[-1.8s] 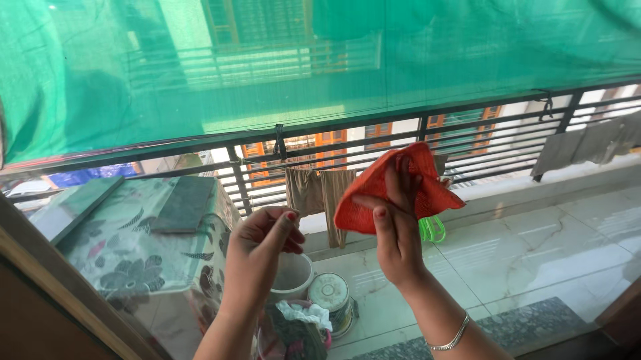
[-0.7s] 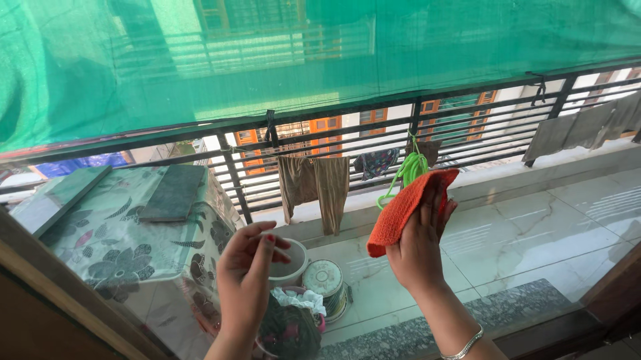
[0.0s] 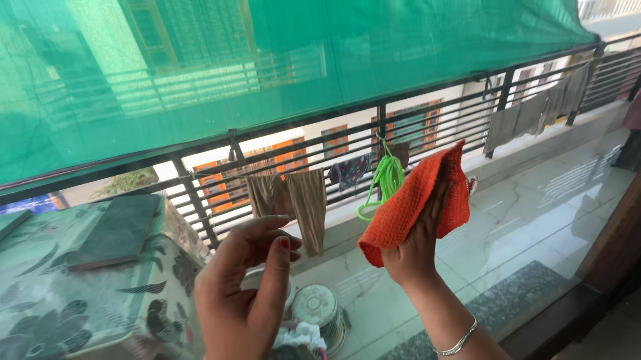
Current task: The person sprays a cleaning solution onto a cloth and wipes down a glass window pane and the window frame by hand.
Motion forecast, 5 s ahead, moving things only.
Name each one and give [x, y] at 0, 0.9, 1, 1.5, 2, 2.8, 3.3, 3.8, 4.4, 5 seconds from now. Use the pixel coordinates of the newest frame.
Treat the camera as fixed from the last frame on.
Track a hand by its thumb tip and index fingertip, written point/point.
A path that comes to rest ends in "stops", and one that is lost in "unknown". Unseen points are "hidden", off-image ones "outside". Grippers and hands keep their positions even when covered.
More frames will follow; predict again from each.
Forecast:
orange cleaning cloth: [421, 205] [389, 283] [386, 293] [407, 222] [399, 231] [256, 314] [279, 281] [325, 325] [290, 326] outside
left hand: [282, 244]/[284, 223] [302, 356]/[301, 345] outside outside outside outside outside outside outside outside
right hand: [375, 227]/[384, 197] [353, 285]/[374, 259] [350, 296]/[377, 269] [364, 209]/[430, 181] [358, 222]/[403, 188] [200, 321]/[215, 287] [220, 276]/[252, 245] [276, 322]/[297, 290] [242, 326]/[260, 298] outside

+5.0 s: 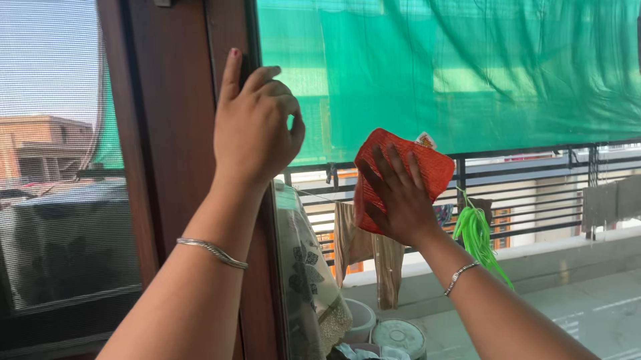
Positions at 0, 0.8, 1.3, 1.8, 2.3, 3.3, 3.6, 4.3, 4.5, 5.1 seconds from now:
orange cleaning cloth: [401, 180] [362, 139] [449, 194] [382, 213] [368, 156] [407, 243] [461, 186] [546, 210] [525, 250] [511, 223]
left hand: [294, 109]/[291, 117] [301, 147]/[299, 149] [273, 160]/[296, 159] [245, 150]/[256, 125] [243, 142]/[253, 125] [294, 197]/[305, 173] [320, 187]/[335, 170] [384, 193]/[398, 176] [385, 199]/[399, 181] [378, 209]/[388, 192]
right hand: [364, 206]/[362, 163] [313, 153]/[334, 105] [410, 194]/[441, 156] [349, 236]/[356, 195] [323, 161]/[363, 115] [366, 250]/[393, 212] [436, 182]/[454, 157] [517, 194]/[549, 173] [503, 229]/[542, 216] [484, 210]/[528, 195]

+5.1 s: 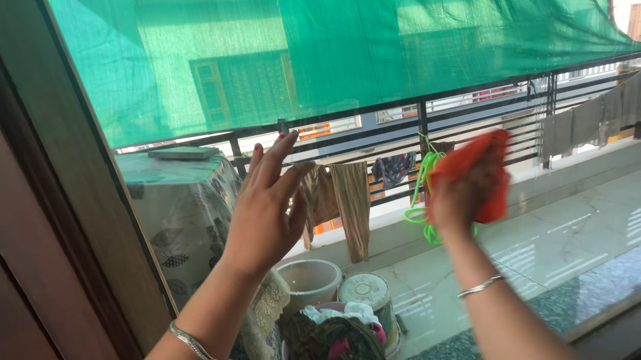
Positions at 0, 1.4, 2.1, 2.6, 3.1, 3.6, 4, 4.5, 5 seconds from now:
orange cleaning cloth: [471, 180] [252, 286] [412, 229] [423, 222] [410, 222] [400, 223] [339, 299] [273, 317] [355, 318]
left hand: [298, 190]/[309, 165] [188, 225]/[203, 203] [276, 285]/[285, 261] [304, 272]/[313, 247] [254, 329]/[264, 304] [226, 355]/[227, 323] outside/[234, 351] outside/[216, 334] outside/[231, 323]
right hand: [440, 167]/[489, 143] [238, 319]/[206, 292] [384, 245]/[402, 201] [386, 241]/[411, 195] [372, 246]/[379, 204] [364, 248]/[378, 199] [312, 340]/[298, 298] outside/[238, 323] [311, 350]/[351, 289]

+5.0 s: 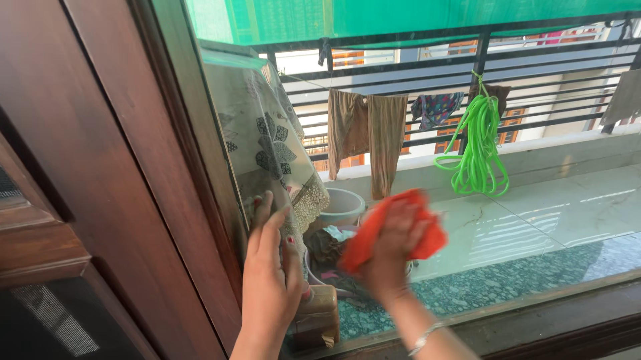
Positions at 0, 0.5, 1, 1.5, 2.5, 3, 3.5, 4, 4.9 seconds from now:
orange cleaning cloth: [394, 234] [406, 247] [479, 218] [467, 144] [492, 259] [536, 231] [514, 276] [488, 297] [468, 293]
left hand: [287, 243]/[286, 208] [301, 247]/[302, 219] [319, 252]/[333, 228] [334, 254]/[347, 235] [342, 254]/[353, 240] [340, 261]/[352, 246] [340, 260]/[350, 249] [337, 261]/[348, 246] [330, 257]/[340, 243]
right hand: [345, 254]/[396, 207] [363, 269]/[389, 231] [446, 217]/[480, 191] [429, 164]/[450, 129] [473, 247]/[515, 242] [518, 216]/[561, 206] [519, 261]/[544, 268] [501, 283]/[513, 297] [467, 274]/[491, 286]

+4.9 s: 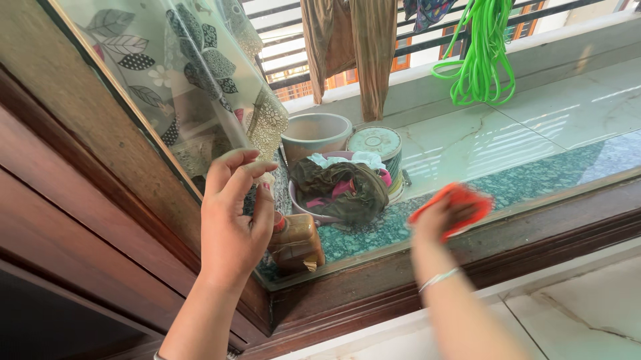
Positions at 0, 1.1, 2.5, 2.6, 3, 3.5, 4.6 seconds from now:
orange cleaning cloth: [453, 210] [373, 169] [398, 123] [366, 102] [279, 170] [385, 191] [438, 233]
left hand: [264, 186]/[272, 168] [231, 186]/[241, 172] [221, 193]/[228, 169] [220, 191]/[229, 167] [206, 183]/[201, 136] [220, 196]/[226, 157] [251, 195]/[261, 171]
right hand: [451, 191]/[478, 201] [343, 197]/[353, 155] [350, 135]/[389, 85] [315, 110]/[354, 54] [233, 211]/[229, 164] [345, 202]/[389, 165] [402, 242]/[462, 205]

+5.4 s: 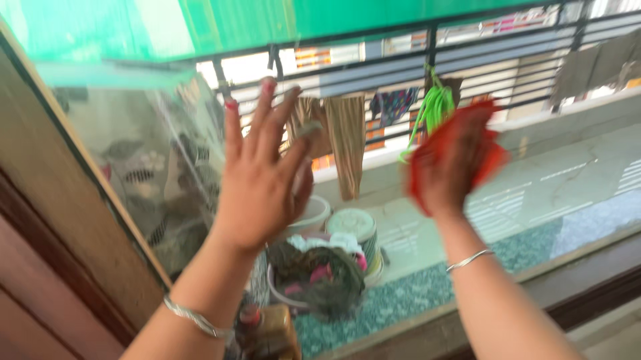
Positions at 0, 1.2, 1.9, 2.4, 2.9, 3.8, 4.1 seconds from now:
orange cleaning cloth: [456, 156] [354, 61] [341, 45] outside outside [246, 79] [367, 86]
left hand: [306, 162]/[312, 135] [115, 5]/outside [17, 3]/[25, 22] outside outside outside outside
right hand: [423, 160]/[456, 126] [310, 85]/[321, 18] [295, 67]/outside outside outside [209, 115]/[188, 56] [330, 99]/[350, 42]

